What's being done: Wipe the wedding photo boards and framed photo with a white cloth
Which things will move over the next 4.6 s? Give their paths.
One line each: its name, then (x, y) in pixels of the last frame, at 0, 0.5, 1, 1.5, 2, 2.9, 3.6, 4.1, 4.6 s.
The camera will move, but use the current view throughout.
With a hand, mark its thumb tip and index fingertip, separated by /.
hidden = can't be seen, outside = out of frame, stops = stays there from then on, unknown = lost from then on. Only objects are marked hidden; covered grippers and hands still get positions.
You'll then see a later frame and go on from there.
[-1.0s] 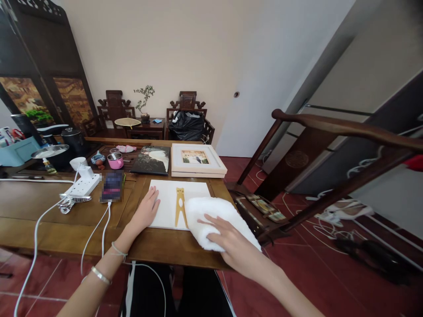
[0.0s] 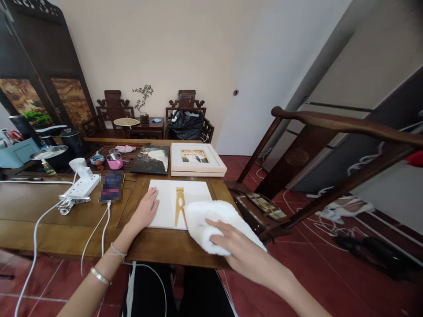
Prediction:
white fluffy cloth: (219, 226) (202, 187) (207, 220) (191, 194) (189, 197) (181, 190) (184, 201) (174, 213) (180, 188)
left hand: (159, 200)/(160, 191) (156, 200)/(159, 191) (157, 202)/(159, 191) (156, 201)/(160, 191) (156, 201)/(160, 191) (157, 201)/(160, 191) (157, 201)/(160, 191) (153, 193)/(155, 183) (160, 199)/(163, 192)
right hand: (236, 250)/(210, 245) (202, 202)/(189, 195) (217, 247)/(198, 244) (189, 213)/(175, 207) (188, 218)/(172, 211) (174, 208)/(164, 201) (183, 221)/(169, 214) (172, 236)/(158, 235) (179, 200)/(168, 197)

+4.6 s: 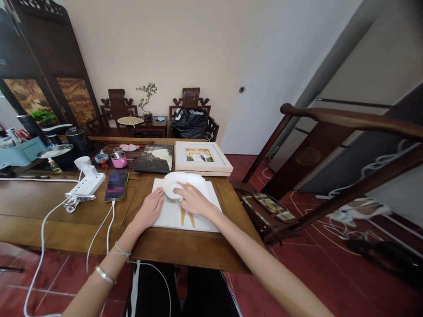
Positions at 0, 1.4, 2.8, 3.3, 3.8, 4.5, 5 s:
white fluffy cloth: (184, 187) (212, 193) (216, 202) (212, 194) (205, 215) (195, 195) (196, 196)
right hand: (184, 199)/(173, 196) (216, 209)/(203, 206) (220, 218)/(207, 216) (212, 208)/(200, 206) (205, 239)/(189, 234) (188, 214)/(177, 206) (188, 212)/(179, 207)

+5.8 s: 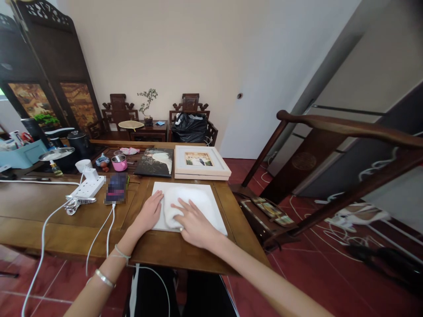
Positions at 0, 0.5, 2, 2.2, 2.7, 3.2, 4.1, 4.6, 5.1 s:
white fluffy cloth: (190, 210) (188, 205) (183, 187) (171, 184) (210, 190) (220, 216) (224, 228) (208, 189) (224, 231)
right hand: (185, 228)/(173, 222) (179, 226)/(170, 219) (182, 196)/(175, 197) (170, 189)/(164, 191) (206, 189)/(201, 190) (230, 235)/(216, 234) (237, 251)/(220, 249) (210, 198)/(203, 198) (238, 256)/(223, 256)

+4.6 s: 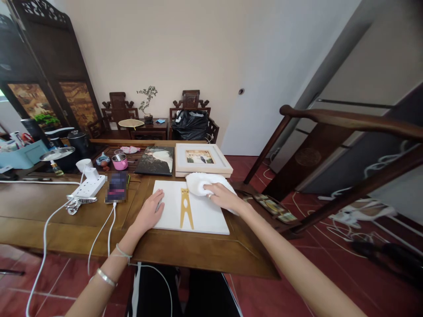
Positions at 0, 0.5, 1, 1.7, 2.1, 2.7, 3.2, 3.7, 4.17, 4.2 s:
white fluffy cloth: (209, 187) (226, 229) (204, 188) (200, 192) (197, 207) (191, 187) (197, 222) (187, 189) (192, 217) (192, 215)
right hand: (211, 196)/(204, 197) (240, 255)/(224, 254) (202, 199)/(193, 198) (199, 204)/(189, 204) (196, 230)/(182, 224) (186, 200)/(178, 197) (195, 246)/(181, 242) (177, 202)/(170, 199) (188, 243)/(174, 237) (187, 238)/(174, 231)

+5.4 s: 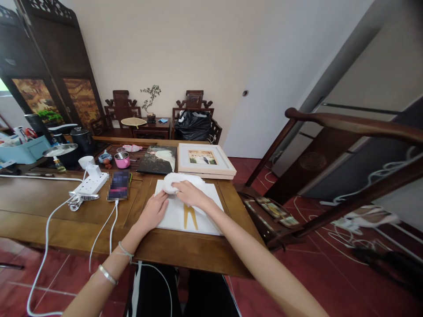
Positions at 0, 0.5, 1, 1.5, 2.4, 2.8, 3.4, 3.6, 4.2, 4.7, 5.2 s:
white fluffy cloth: (183, 184) (196, 186) (225, 220) (213, 187) (222, 200) (219, 196) (220, 203) (210, 187) (214, 227) (202, 194) (202, 220)
right hand: (181, 192)/(173, 194) (192, 186)/(185, 186) (234, 242)/(220, 240) (214, 197)/(206, 198) (227, 209)/(215, 208) (224, 205)/(211, 202) (224, 214)/(213, 213) (208, 193)/(201, 196) (218, 253)/(203, 249) (197, 207)/(187, 204) (203, 245)/(187, 238)

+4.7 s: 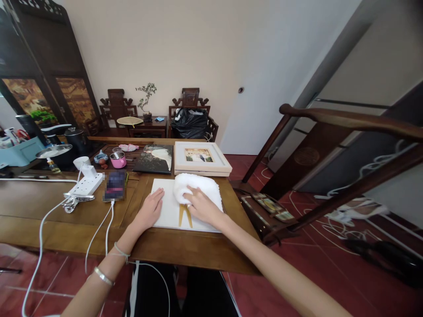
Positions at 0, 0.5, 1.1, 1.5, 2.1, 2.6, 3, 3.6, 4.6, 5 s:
white fluffy cloth: (198, 192) (198, 218) (193, 208) (190, 204) (187, 207) (187, 195) (178, 206) (185, 188) (213, 189) (209, 186)
left hand: (162, 201)/(167, 193) (161, 202)/(167, 193) (161, 201)/(166, 193) (162, 201)/(166, 193) (162, 201)/(166, 192) (162, 201)/(166, 192) (158, 193)/(163, 184) (163, 198)/(166, 192) (163, 199)/(166, 193) unknown
right hand: (192, 205)/(183, 202) (198, 243)/(183, 236) (183, 232)/(173, 225) (184, 224)/(173, 217) (178, 230)/(169, 222) (182, 212)/(174, 207) (174, 227)/(164, 223) (184, 198)/(176, 199) (215, 195)/(209, 197) (210, 195)/(203, 196)

